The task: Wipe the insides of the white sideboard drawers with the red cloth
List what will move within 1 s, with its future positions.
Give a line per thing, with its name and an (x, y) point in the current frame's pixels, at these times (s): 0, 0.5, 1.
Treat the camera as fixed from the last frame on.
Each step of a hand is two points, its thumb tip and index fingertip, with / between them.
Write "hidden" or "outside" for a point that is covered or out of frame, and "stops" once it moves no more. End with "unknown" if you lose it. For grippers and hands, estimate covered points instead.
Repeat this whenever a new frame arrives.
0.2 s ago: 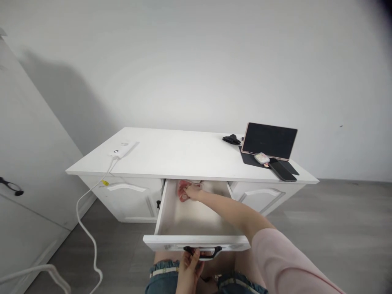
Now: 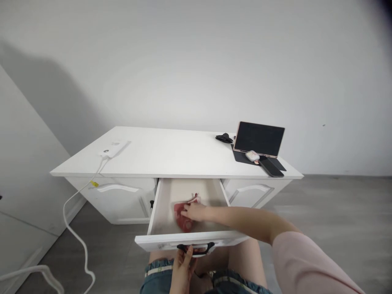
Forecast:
red cloth with cream border: (185, 213) (196, 197) (200, 187)
right hand: (188, 216)/(184, 215) (198, 200)/(192, 198) (198, 191)/(198, 186)

